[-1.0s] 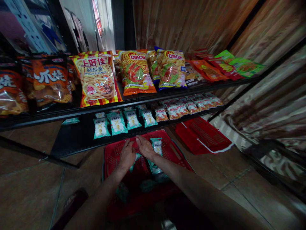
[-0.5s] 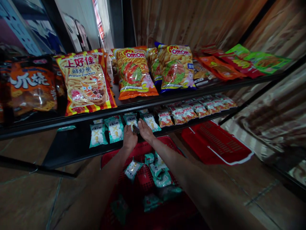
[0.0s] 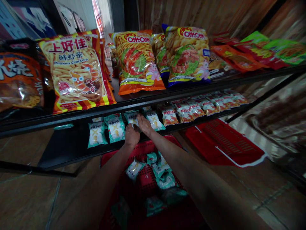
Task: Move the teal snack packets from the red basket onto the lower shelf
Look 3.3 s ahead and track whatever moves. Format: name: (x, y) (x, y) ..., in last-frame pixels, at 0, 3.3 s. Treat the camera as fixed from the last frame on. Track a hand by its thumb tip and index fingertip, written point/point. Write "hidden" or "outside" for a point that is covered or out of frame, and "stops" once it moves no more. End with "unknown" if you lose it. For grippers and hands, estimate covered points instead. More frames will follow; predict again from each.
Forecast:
left hand: (136, 128)/(132, 124) outside/(106, 218)

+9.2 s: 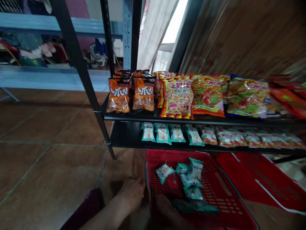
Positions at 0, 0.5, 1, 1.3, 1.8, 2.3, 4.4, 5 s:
teal and white snack packet: hidden (159, 201) (159, 201) (159, 201) (159, 201) (159, 201) hidden (163, 185)
left hand: (143, 196)/(146, 187) outside/(165, 217) (178, 166)/(176, 153) (187, 127)/(177, 112) (181, 117)/(175, 107) (180, 119)/(175, 109) (154, 201)/(157, 199) (157, 190)/(153, 175)

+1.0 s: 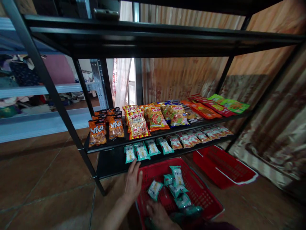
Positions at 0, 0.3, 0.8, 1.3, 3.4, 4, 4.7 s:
teal and white snack packet: (149, 223) (149, 223) (149, 223) (149, 223) hidden (145, 198) (146, 186)
left hand: (140, 172)/(140, 163) (139, 144)/(135, 135) (138, 138)/(135, 132) (138, 140)/(135, 133) (142, 221)/(145, 217) (138, 203)/(135, 192) (137, 188)/(136, 186)
right hand: (148, 195)/(144, 191) (152, 142)/(151, 136) (148, 134)/(146, 130) (150, 142)/(148, 137) unknown

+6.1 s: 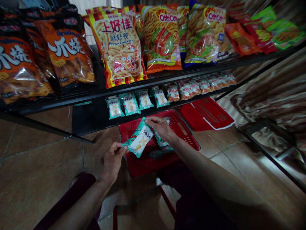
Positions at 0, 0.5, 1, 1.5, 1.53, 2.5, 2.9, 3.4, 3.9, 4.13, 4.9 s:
teal and white snack packet: (140, 138) (140, 138) (144, 141) (140, 154) (140, 154) (119, 143) (121, 144) (119, 148) (120, 147) (120, 148) (120, 152)
left hand: (127, 146)/(125, 148) (127, 146)/(123, 150) (136, 155)/(134, 146) (142, 151)/(139, 144) (142, 151)/(139, 145) (113, 142)/(110, 138) (107, 137)/(107, 137) (106, 138)/(106, 139) (106, 136)/(104, 137) (105, 134)/(105, 137) (108, 134)/(107, 139)
right hand: (145, 121)/(144, 122) (146, 119)/(146, 121) (144, 126)/(143, 126) (136, 138)/(134, 138) (135, 138)/(133, 138) (134, 148)/(137, 146) (134, 146)/(138, 143) (133, 146)/(138, 146) (134, 146)/(139, 145) (135, 146)/(140, 146) (132, 146)/(135, 147)

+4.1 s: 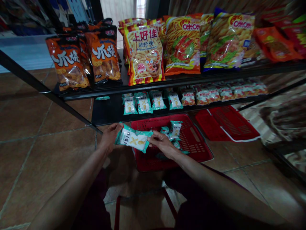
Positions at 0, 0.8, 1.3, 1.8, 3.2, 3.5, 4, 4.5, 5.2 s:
teal and white snack packet: (134, 138) (133, 141) (139, 127) (134, 132) (133, 135) (132, 135) (130, 135) (131, 135) (131, 138)
left hand: (124, 124)/(122, 127) (125, 125)/(124, 129) (131, 130)/(133, 133) (132, 133)/(134, 131) (121, 126)/(125, 127) (118, 128)/(119, 128) (115, 129)/(116, 129) (116, 129)/(117, 129) (120, 125)/(120, 127)
right hand: (147, 139)/(151, 140) (145, 138)/(147, 140) (150, 131)/(151, 132) (144, 137)/(147, 137) (139, 151)/(137, 153) (140, 149)/(137, 151) (140, 149)/(139, 148) (141, 140)/(145, 142) (143, 141)/(147, 140)

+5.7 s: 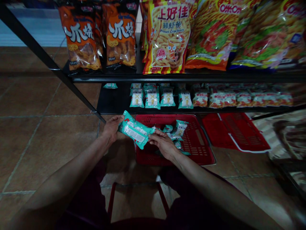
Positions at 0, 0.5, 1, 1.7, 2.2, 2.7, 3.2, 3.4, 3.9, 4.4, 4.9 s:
teal and white snack packet: (136, 130) (136, 132) (139, 132) (138, 127) (144, 123) (141, 122) (146, 126) (147, 126) (144, 125) (147, 125) (148, 127)
left hand: (126, 116)/(124, 117) (127, 117)/(125, 118) (129, 118)/(129, 119) (132, 120)/(131, 122) (138, 130)/(140, 132) (137, 130)/(136, 131) (140, 134)/(140, 136) (140, 135)/(141, 137) (143, 137)/(144, 138) (146, 145)/(151, 143) (134, 128)/(134, 123)
right hand: (148, 135)/(151, 137) (150, 132)/(149, 132) (153, 131)/(154, 131) (151, 133)/(154, 134) (151, 135)/(155, 136) (152, 132)/(153, 131) (156, 128)/(160, 121) (154, 132)/(153, 126) (145, 144)/(149, 125) (152, 134)/(148, 128) (156, 128)/(152, 127)

